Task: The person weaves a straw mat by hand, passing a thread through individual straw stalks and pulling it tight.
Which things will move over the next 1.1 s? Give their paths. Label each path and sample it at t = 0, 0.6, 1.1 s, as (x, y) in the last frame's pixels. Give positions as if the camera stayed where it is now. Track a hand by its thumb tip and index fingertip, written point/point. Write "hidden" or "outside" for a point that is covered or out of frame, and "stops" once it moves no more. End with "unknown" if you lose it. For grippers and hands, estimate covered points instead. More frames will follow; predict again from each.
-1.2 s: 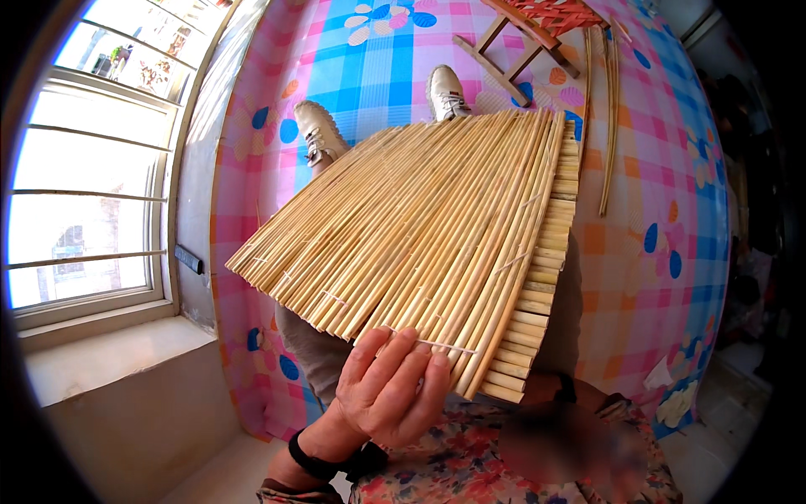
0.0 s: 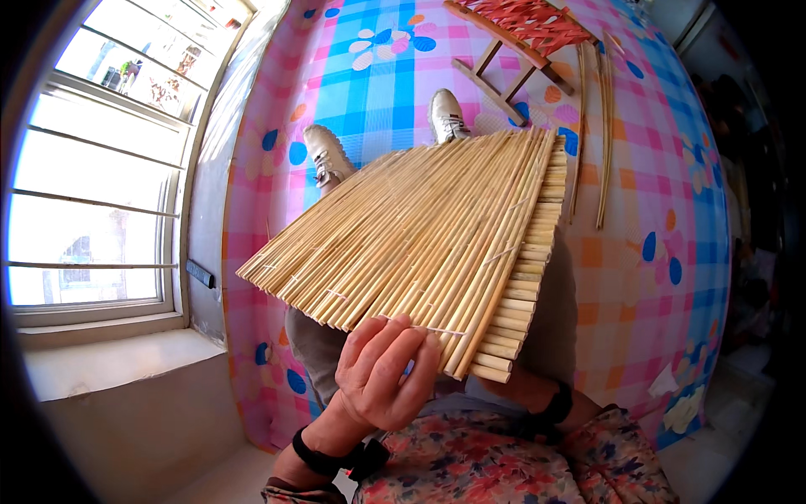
right hand: (479, 362)/(462, 346) (486, 342)/(462, 332) (479, 341)/(454, 332)

